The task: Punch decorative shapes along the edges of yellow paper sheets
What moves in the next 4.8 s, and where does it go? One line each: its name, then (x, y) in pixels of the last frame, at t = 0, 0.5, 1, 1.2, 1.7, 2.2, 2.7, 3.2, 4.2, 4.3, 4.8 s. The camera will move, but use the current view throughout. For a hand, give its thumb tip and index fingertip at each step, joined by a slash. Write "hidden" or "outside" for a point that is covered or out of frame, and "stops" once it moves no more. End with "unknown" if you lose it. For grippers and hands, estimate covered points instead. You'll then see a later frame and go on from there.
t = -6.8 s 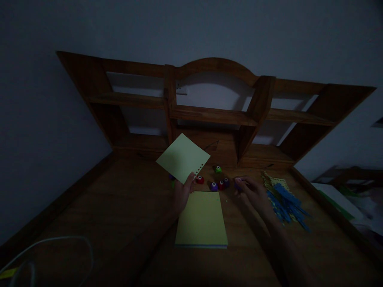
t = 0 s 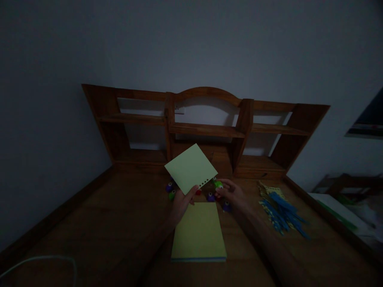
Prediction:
yellow paper sheet with punched edge: (191, 168) (194, 169) (198, 173) (197, 172) (197, 172) (198, 172) (199, 174) (200, 174) (202, 179) (201, 183) (190, 189)
green craft punch: (218, 186) (215, 187) (214, 189) (214, 189) (213, 189) (214, 188) (217, 189) (217, 191) (214, 190) (213, 193) (207, 200)
left hand: (197, 187)/(193, 197) (199, 190)/(199, 195) (198, 189)/(198, 194) (198, 189)/(199, 195) (198, 189)/(198, 195) (199, 190)/(198, 197) (201, 193)/(198, 200) (202, 195)/(199, 201) (201, 194)/(204, 199) (199, 191)/(203, 202) (198, 190)/(198, 204)
right hand: (218, 190)/(218, 181) (214, 194)/(215, 184) (213, 194)/(214, 185) (213, 195)/(214, 187) (212, 196)/(213, 186) (213, 195)/(215, 188) (217, 193)/(217, 190) (216, 193)/(217, 194) (214, 193)/(214, 192) (212, 197)/(212, 193) (205, 207)/(202, 198)

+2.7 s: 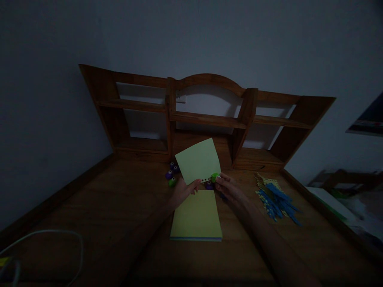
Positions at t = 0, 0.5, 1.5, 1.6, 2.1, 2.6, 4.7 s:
yellow paper sheet with punched edge: (199, 162) (200, 162) (202, 166) (201, 170) (189, 175) (176, 181) (193, 166)
green craft punch: (215, 177) (215, 178) (213, 177) (212, 180) (205, 186) (204, 186) (209, 181)
left hand: (200, 180)/(197, 187) (201, 182)/(198, 187) (200, 180)/(203, 186) (198, 178)/(201, 188) (197, 177)/(196, 190) (191, 181)/(194, 185) (202, 180)/(198, 194)
right hand: (216, 180)/(215, 177) (215, 180)/(216, 181) (213, 180)/(213, 179) (211, 183)/(211, 180) (204, 192)/(201, 184) (202, 193)/(201, 184) (209, 184)/(208, 179)

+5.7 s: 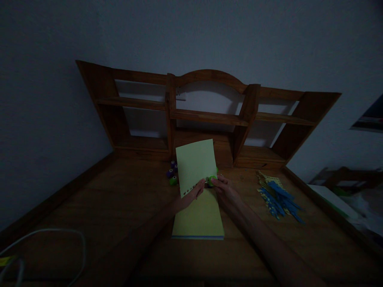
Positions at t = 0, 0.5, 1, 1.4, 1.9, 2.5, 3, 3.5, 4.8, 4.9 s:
yellow paper sheet with punched edge: (196, 165) (188, 164) (181, 163) (174, 161) (175, 161) (176, 161) (187, 163) (192, 164) stops
green craft punch: (211, 181) (211, 182) (207, 184) (215, 176) (222, 178) (230, 170) (218, 175) hidden (263, 208) (258, 212)
right hand: (212, 181)/(210, 177) (210, 182)/(208, 179) (205, 186)/(204, 182) (219, 171)/(211, 175) (224, 169)/(215, 177) (225, 171)/(226, 171) (218, 174)/(215, 178) unknown

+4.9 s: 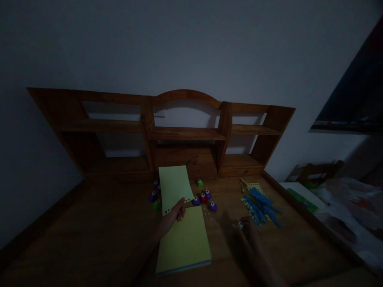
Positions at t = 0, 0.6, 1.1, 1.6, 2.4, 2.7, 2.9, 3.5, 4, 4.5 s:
green craft punch: (242, 226) (228, 235) stops
right hand: (239, 228)/(240, 224) (263, 219)/(258, 206) (262, 211)/(258, 206) (260, 211)/(257, 206) (255, 209)/(254, 207) (256, 206)/(257, 206) (261, 200)/(263, 202) (246, 215)/(245, 211) (246, 208)/(245, 206) (262, 212)/(256, 199)

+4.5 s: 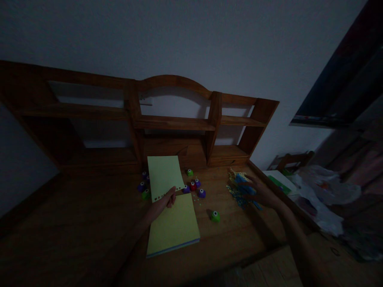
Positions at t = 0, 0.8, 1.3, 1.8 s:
right hand: (245, 195)/(241, 184) (239, 190)/(240, 189) (241, 184)/(239, 185) unknown

